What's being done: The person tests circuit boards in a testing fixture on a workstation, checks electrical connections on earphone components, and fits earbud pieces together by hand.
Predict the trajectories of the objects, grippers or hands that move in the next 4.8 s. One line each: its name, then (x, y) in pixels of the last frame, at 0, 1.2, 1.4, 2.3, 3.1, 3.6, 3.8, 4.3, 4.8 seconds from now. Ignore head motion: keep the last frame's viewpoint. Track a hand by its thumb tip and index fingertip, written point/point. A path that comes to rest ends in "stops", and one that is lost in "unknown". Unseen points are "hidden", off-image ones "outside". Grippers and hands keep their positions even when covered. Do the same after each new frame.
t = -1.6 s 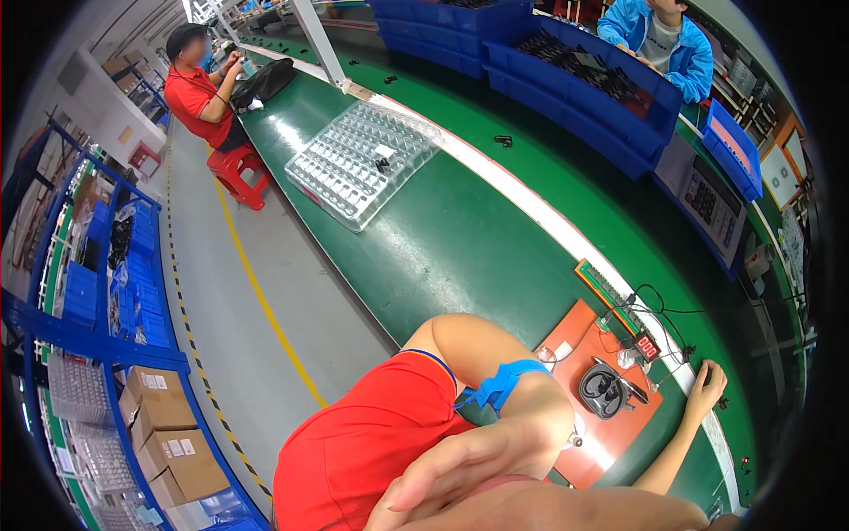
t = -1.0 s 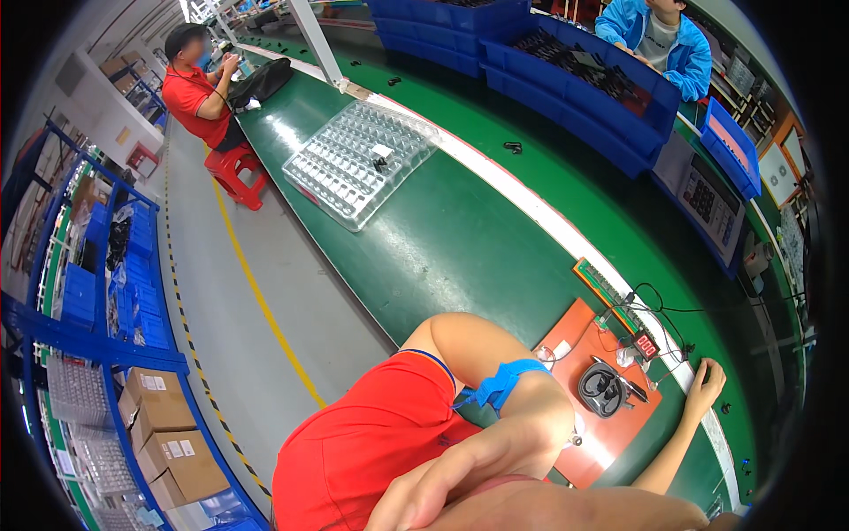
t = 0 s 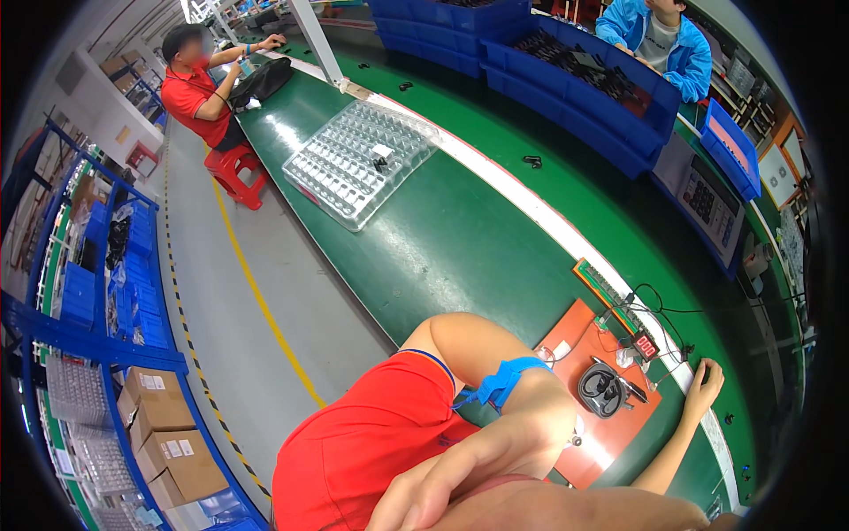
black ear-hook earbud: (532, 162) (558, 178) (560, 178) hidden (606, 394) stops
black ear-hook earbud: (405, 86) (405, 86) (405, 86) (405, 86) (405, 86) (477, 112) (487, 116) (697, 385) (657, 359)
left hand: (543, 494)/(586, 468) (548, 182)/(557, 173) (557, 188)/(560, 179) (635, 350)/(628, 347) (546, 150)/(552, 140) (441, 102)/(443, 97) (469, 114)/(468, 103) (634, 341)/(654, 317) (627, 347)/(640, 332)

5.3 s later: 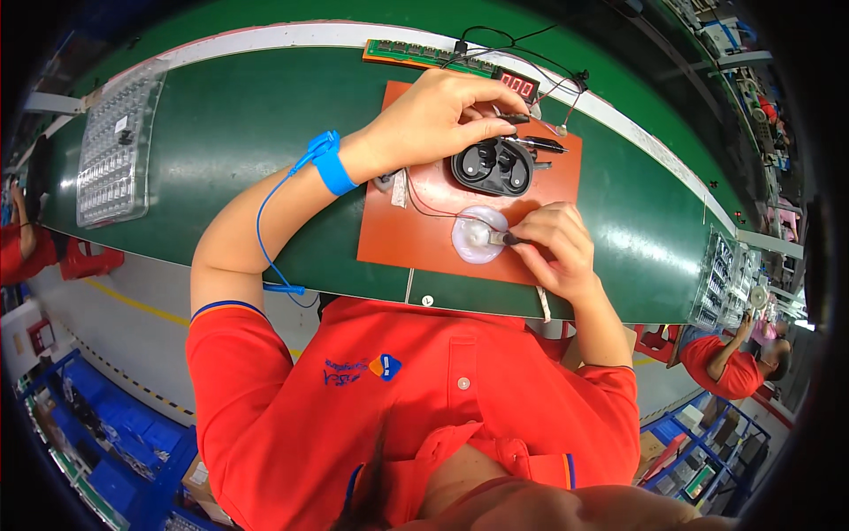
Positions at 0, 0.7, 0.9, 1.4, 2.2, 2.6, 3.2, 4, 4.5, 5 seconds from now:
black ear-hook earbud: (504, 239) (628, 89) (611, 77) (705, 111) stops
black ear-hook earbud: (511, 118) (508, 167) (508, 167) (510, 168) (500, 238) (638, 91) (684, 91) stops
black cable with clip: (581, 80) (581, 80) (581, 80) (581, 80) (581, 80) (581, 80) (585, 81) (588, 84) (572, 82) (527, 73)
left hand: (508, 131)/(519, 111) (472, 114)/(503, 116) (366, 14)/(382, 7) outside (325, 5)/outside (334, 11)/(343, 7) (340, 15)/(348, 14) (343, 17)/(351, 15) (347, 18)/(355, 14) (445, 24)/(452, 14)
right hand: (516, 245)/(520, 231) (613, 89)/(622, 85) (611, 84)/(623, 80) (500, 183)/(515, 152) (512, 244)/(517, 235) (604, 85)/(620, 87) (572, 83)/(578, 72) (589, 86)/(589, 73) (571, 86)/(569, 70) (525, 67)/(520, 59)

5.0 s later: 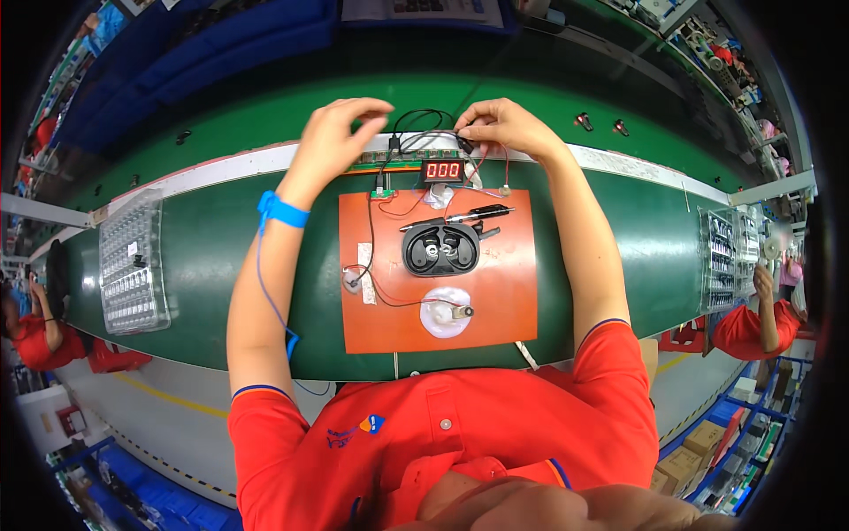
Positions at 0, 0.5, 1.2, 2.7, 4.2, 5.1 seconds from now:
black cable with clip: (464, 141) (417, 128) (265, 25) (434, 82) (356, 48) (407, 100)
left hand: (378, 121)/(383, 108) (414, 137)/(416, 121) (276, 34)/(261, 10) (427, 96)/(425, 76) (343, 49)/(344, 39) (393, 95)/(397, 80)
right hand: (464, 134)/(459, 126) (431, 139)/(418, 115) (456, 90)/(445, 81) (445, 90)/(430, 80) (432, 112)/(422, 90) (433, 110)/(416, 97)

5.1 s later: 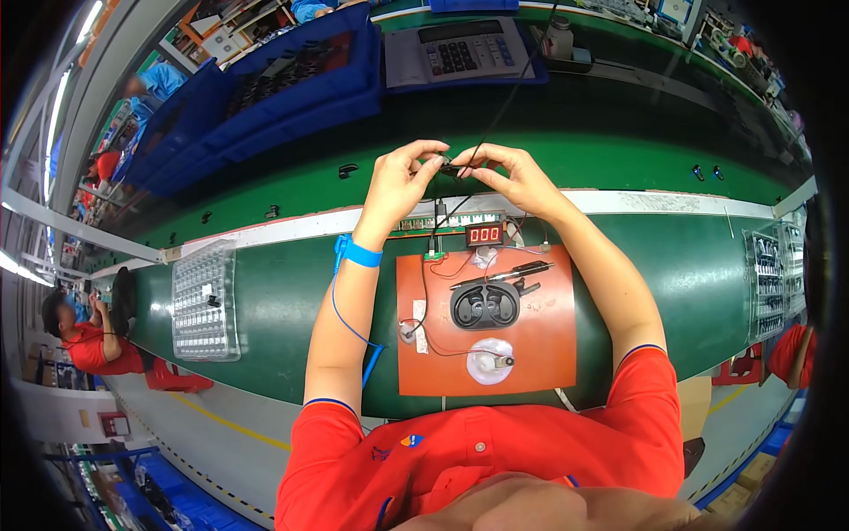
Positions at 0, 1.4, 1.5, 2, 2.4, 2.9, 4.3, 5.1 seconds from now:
black ear-hook earbud: (348, 170) (348, 170) (350, 170) (359, 170) (408, 219) (405, 232) hidden (357, 233)
black ear-hook earbud: (272, 211) (272, 211) (272, 211) (272, 211) (272, 211) (272, 211) (326, 209) hidden
black cable with clip: (448, 167) (474, 178) (483, 174) (486, 201) (455, 201) (429, 210) (468, 197) (452, 212)
left hand: (438, 161)/(440, 146) (386, 158)/(395, 141) (383, 164)/(394, 148) (371, 173)/(373, 162) (424, 226)/(431, 218) (430, 227)/(437, 217) (375, 190)/(360, 185) (371, 223)/(361, 222)
right hand: (474, 174)/(458, 162) (489, 185)/(478, 169) (501, 181)/(492, 166) (508, 204)/(499, 191) (495, 203)/(484, 186) (486, 195)/(478, 183) (482, 167)/(487, 169) (629, 59)/(634, 44)

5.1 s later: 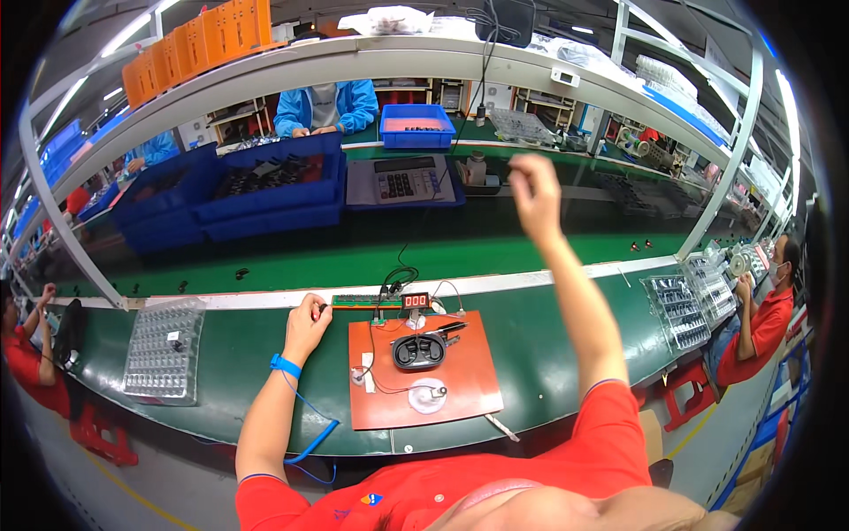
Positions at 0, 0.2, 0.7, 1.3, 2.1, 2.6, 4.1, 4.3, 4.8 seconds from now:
black ear-hook earbud: (320, 308) (316, 318) (317, 312) (321, 312) (325, 311) (326, 319) (329, 324) stops
black ear-hook earbud: (241, 273) (241, 273) (241, 273) (241, 273) (241, 273) (241, 273) (241, 273) (241, 273) (351, 260)
small white display device: (565, 77) (564, 83) (504, 64) (428, 60) stops
left hand: (328, 308)/(319, 307) (327, 311)/(319, 309) (326, 310)/(318, 308) (331, 311)/(322, 308) (334, 313)/(325, 310) (339, 317)/(330, 312) (343, 321)/(330, 316) (332, 316)/(314, 304) (331, 272)/(330, 261)
right hand: (513, 174)/(515, 163) (566, 94)/(573, 81) (503, 73)/(509, 56) (432, 71)/(434, 52) (509, 5)/outside (496, 19)/(499, 7) (338, 19)/(343, 16) (473, 193)/(460, 186) (515, 319)/(508, 315)

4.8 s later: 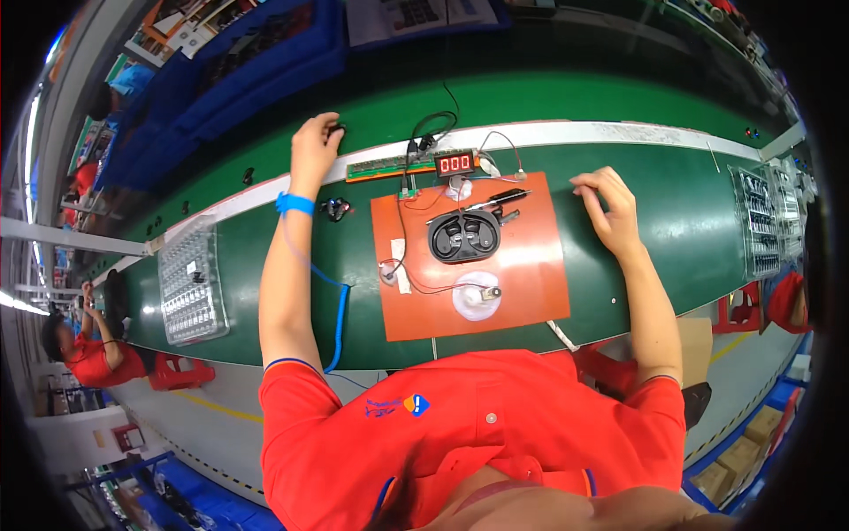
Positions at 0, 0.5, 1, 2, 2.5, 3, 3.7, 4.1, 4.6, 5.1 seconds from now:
black ear-hook earbud: (333, 130) (434, 216) hidden hidden (436, 256) (463, 296) (542, 296) (565, 84) hidden hidden
black ear-hook earbud: (248, 175) (248, 175) (255, 172) (271, 165) (438, 187) (459, 218) hidden hidden (473, 235) (473, 235)
black ear-hook earbud: (184, 207) (184, 207) (184, 207) (184, 207) (184, 207) (184, 207) (184, 207) (184, 207) (212, 189) (240, 172)
left hand: (343, 130)/(339, 117) (476, 249)/(475, 228) (278, 151)/(268, 135) (273, 166)/(271, 158) (440, 192)/(437, 171) (462, 228)/(463, 206) (466, 258)/(471, 234) (464, 253)/(471, 227) (241, 182)/(233, 177) (238, 177)/(229, 166)
right hand: (590, 186)/(581, 180) (515, 190)/(502, 186) (494, 254)/(478, 234) (480, 253)/(479, 218) (491, 261)/(486, 238) (513, 292)/(502, 284) (501, 288)/(497, 280) (525, 100)/(529, 92) (518, 107)/(518, 94) (532, 107)/(529, 94)

